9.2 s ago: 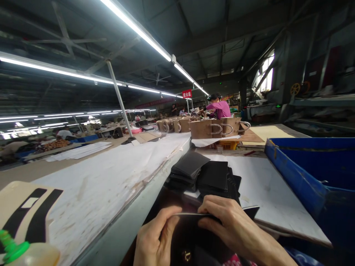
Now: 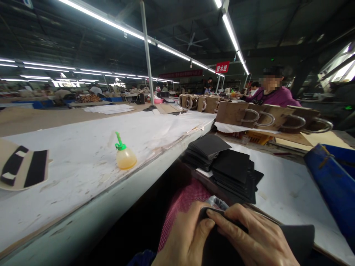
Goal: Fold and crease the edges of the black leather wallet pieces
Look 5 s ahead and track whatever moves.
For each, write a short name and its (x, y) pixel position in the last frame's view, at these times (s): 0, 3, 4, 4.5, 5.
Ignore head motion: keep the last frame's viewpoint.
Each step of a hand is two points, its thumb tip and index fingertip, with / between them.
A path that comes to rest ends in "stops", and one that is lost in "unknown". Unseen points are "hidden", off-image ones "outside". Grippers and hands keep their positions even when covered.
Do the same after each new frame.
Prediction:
beige panel with black stripes: hidden (206, 202) (236, 187) (237, 189) (240, 187)
black leather wallet piece: (233, 244) (222, 227) (219, 208) (244, 224) (247, 225)
left hand: (208, 215)/(213, 209) (193, 209)/(198, 205) unknown
right hand: (227, 226)/(209, 209) (234, 197)/(222, 198) (261, 196)/(252, 203) (267, 196)/(266, 204) unknown

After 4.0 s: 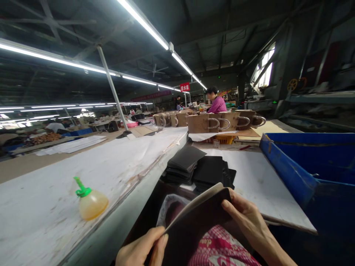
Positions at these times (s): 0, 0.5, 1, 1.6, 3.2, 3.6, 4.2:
beige panel with black stripes: (202, 197) (201, 199) (201, 197) (214, 193) (218, 209) hidden hidden
black leather wallet piece: (191, 225) (210, 233) (211, 233) (216, 235) (223, 230) (223, 233) (192, 233)
right hand: (219, 199)/(218, 207) (222, 197)/(227, 204) unknown

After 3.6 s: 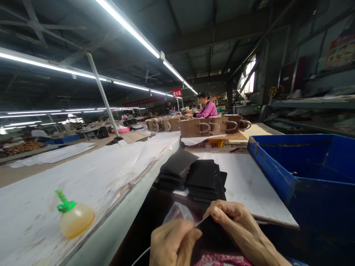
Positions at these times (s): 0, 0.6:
black leather wallet piece: (211, 236) (179, 239)
left hand: (190, 224)/(192, 235) (151, 224)/(176, 205)
right hand: (211, 202)/(213, 227) (188, 213)/(193, 220)

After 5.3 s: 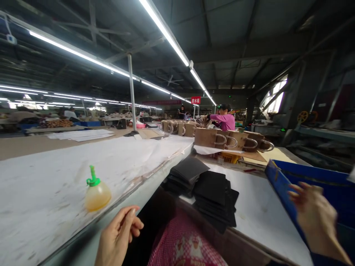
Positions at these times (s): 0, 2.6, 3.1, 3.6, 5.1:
beige panel with black stripes: hidden (127, 191) (191, 218) (187, 217) (184, 226)
black leather wallet piece: hidden hidden (203, 253) (196, 259) (203, 261)
left hand: (135, 207)/(138, 209) (116, 221)/(115, 213) (172, 229)/(167, 220) (177, 231)/(179, 215) (183, 240)/(189, 222)

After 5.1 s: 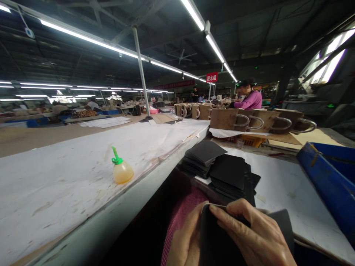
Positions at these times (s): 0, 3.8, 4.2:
black leather wallet piece: (225, 240) (213, 237) (216, 238)
left hand: (202, 218)/(208, 202) (184, 217)/(193, 211) (191, 212)/(197, 214)
right hand: (228, 216)/(210, 207) (227, 207)/(219, 212) (215, 213)/(211, 214)

